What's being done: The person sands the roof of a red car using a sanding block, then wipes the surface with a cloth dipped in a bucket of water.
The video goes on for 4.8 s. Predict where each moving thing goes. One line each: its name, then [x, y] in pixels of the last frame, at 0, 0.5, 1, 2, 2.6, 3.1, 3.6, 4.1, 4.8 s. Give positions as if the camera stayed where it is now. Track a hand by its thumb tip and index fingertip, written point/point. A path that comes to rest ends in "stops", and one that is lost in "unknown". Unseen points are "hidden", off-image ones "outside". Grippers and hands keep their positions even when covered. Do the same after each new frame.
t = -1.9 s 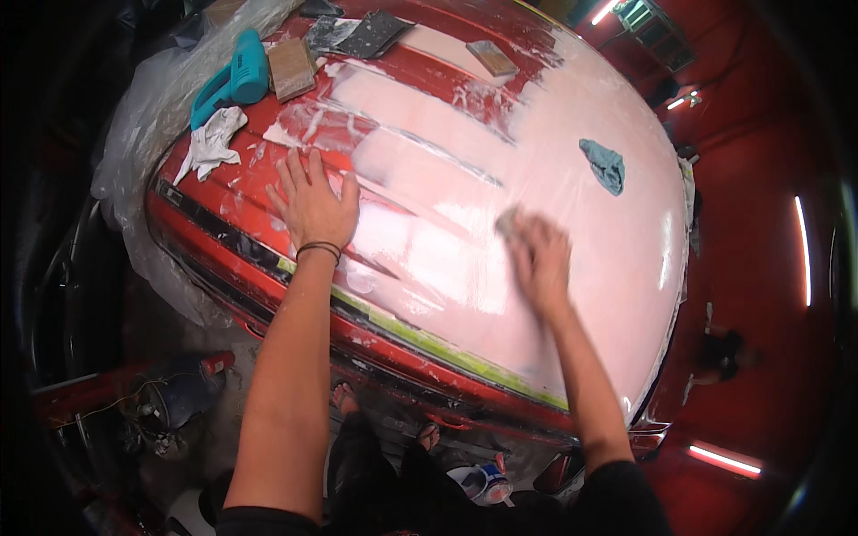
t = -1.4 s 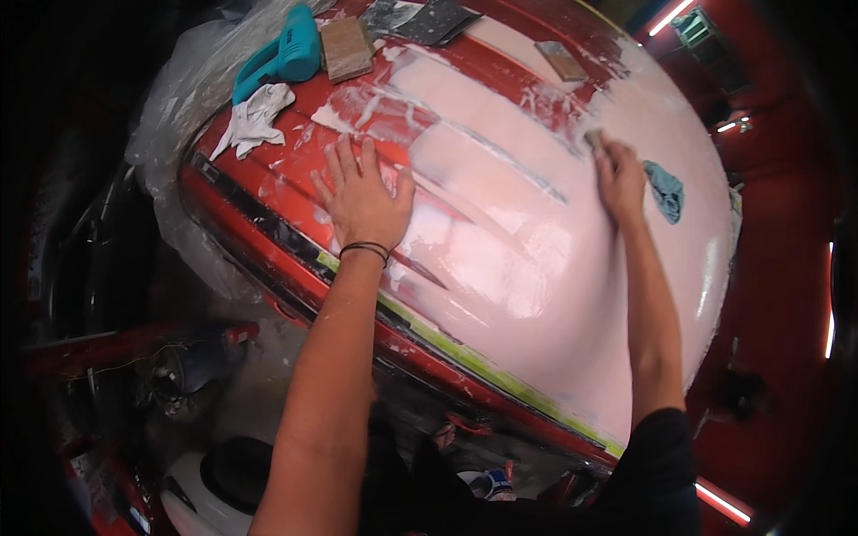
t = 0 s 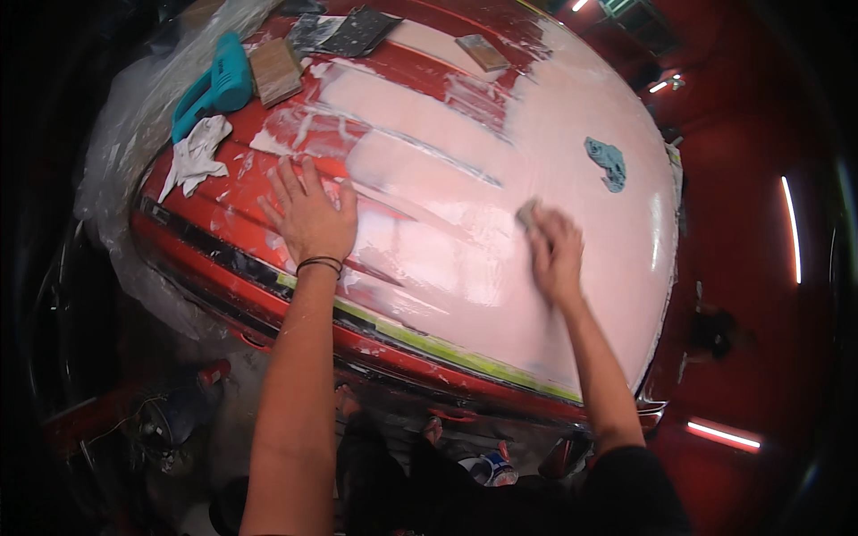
sandpaper-wrapped sanding block: [528, 218] [542, 152] [528, 126] [413, 136] [392, 121] [355, 73] [352, 65] [437, 129] [493, 174]
left hand: [343, 185]/[302, 158] [348, 187]/[309, 160] [356, 182]/[314, 154] [360, 184]/[317, 158] [363, 184]/[320, 157] [367, 182]/[325, 157] [372, 185]/[330, 157] [369, 187]/[327, 161] [356, 185]/[313, 159]
right hand: [537, 229]/[538, 206] [549, 168]/[554, 151] [531, 147]/[532, 127] [419, 144]/[411, 120] [404, 128]/[397, 106] [355, 86]/[358, 68] [355, 81]/[358, 64] [445, 141]/[440, 122] [496, 189]/[491, 167]

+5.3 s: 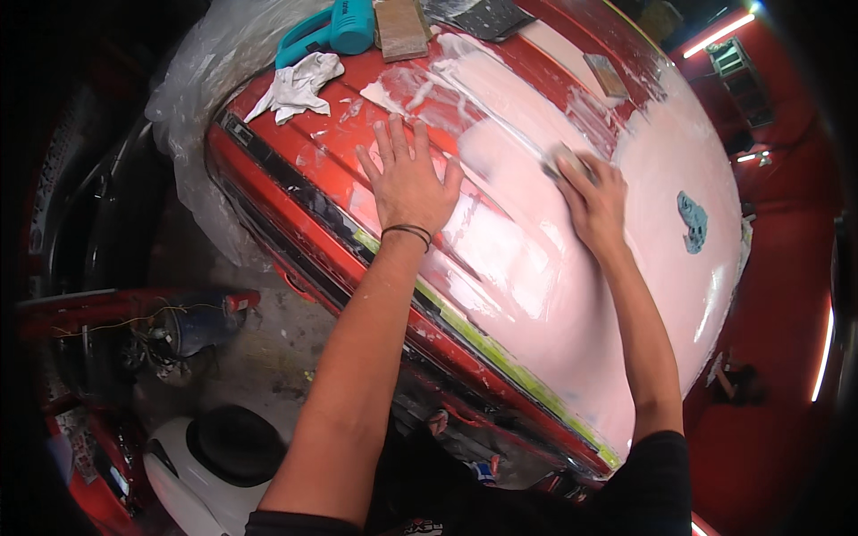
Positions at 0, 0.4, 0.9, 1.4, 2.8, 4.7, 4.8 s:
sandpaper-wrapped sanding block: [555, 165] [438, 58] [536, 96] [534, 102] [649, 171] [499, 157] [511, 171]
right hand: [554, 178]/[549, 156] [446, 77]/[446, 60] [540, 116]/[540, 94] [539, 114]/[539, 93] [646, 183]/[651, 167] [510, 166]/[507, 142] [521, 193]/[518, 168]

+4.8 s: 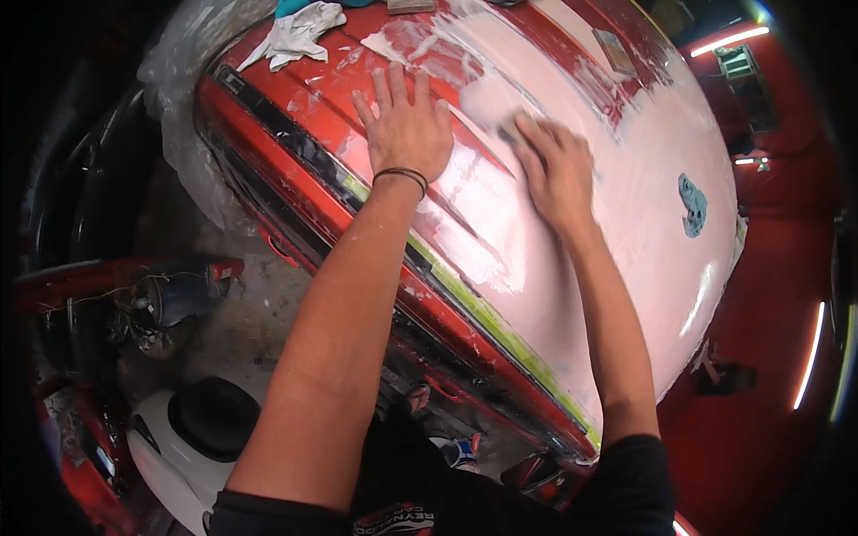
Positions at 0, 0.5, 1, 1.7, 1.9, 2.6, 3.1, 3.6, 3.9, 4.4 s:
sandpaper-wrapped sanding block: [513, 131] [473, 82] [465, 59] [491, 126] [546, 167] [496, 131] [468, 101] [463, 80] [480, 108] [505, 136]
left hand: [441, 105]/[416, 71] [442, 105]/[421, 70] [443, 106]/[421, 70] [440, 110]/[424, 72] [414, 117]/[401, 77] [397, 69]/[372, 40] [408, 73]/[382, 41] [410, 66]/[391, 38] [402, 65]/[382, 38] [390, 67]/[377, 36]
right hand: [522, 155]/[520, 128] [489, 101]/[487, 78] [471, 79]/[469, 58] [499, 147]/[494, 126] [541, 180]/[539, 157] [501, 136]/[517, 113] [473, 118]/[490, 93] [470, 102]/[486, 74] [480, 119]/[498, 91] [500, 145]/[515, 117]

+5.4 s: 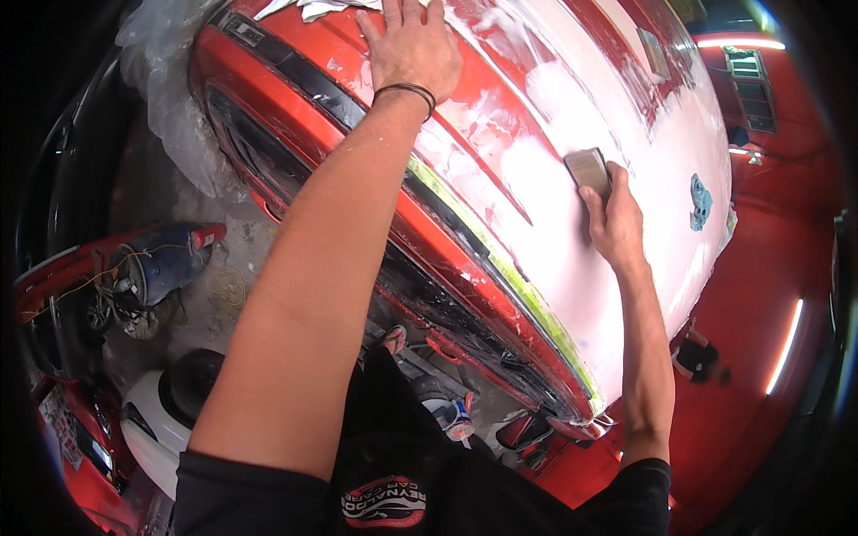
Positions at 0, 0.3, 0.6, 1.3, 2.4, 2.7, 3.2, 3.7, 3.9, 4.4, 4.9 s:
sandpaper-wrapped sanding block: [590, 176] [513, 54] [584, 161] [552, 111] [602, 200] [483, 40] [567, 49] [576, 58] [590, 130] [583, 139] [575, 302]
left hand: [437, 29]/outside [444, 28]/outside [442, 33]/outside [445, 30]/[430, 1] [442, 32]/outside [442, 32]/outside [440, 27]/outside [440, 26]/outside [424, 25]/outside [412, 21]/outside [439, 54]/[435, 21]
right hand: [581, 176]/[600, 151] [522, 84]/[542, 64] [575, 164]/[591, 137] [554, 131]/[570, 106] [593, 204]/[606, 180] [496, 68]/[514, 47] [564, 73]/[582, 62] [575, 82]/[592, 69] [591, 141]/[605, 124] [584, 156]/[600, 142] [574, 295]/[605, 293]

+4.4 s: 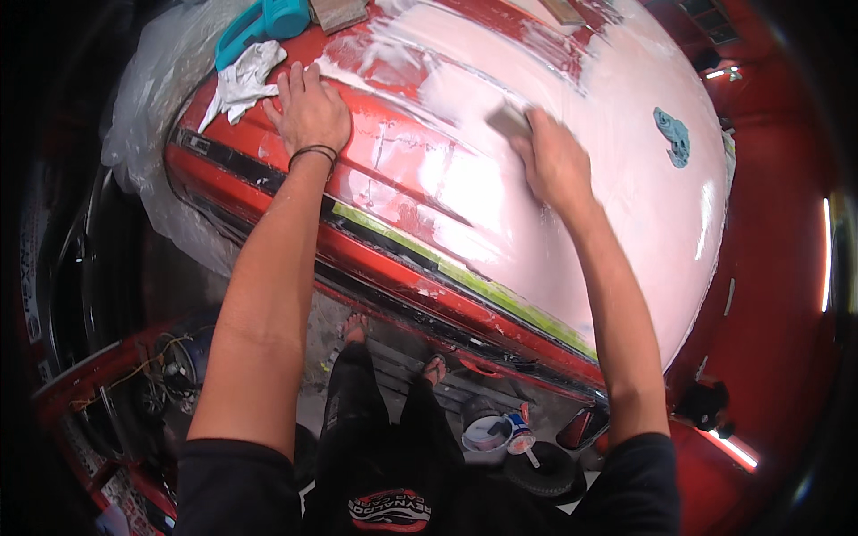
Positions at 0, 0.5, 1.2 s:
sandpaper-wrapped sanding block: [512, 126] [564, 289] [581, 222]
left hand: [325, 85]/[311, 64] [357, 104]/[345, 75] [366, 171]/[349, 131]
right hand: [520, 142]/[531, 122] [557, 283]/[596, 271] [579, 240]/[595, 207]

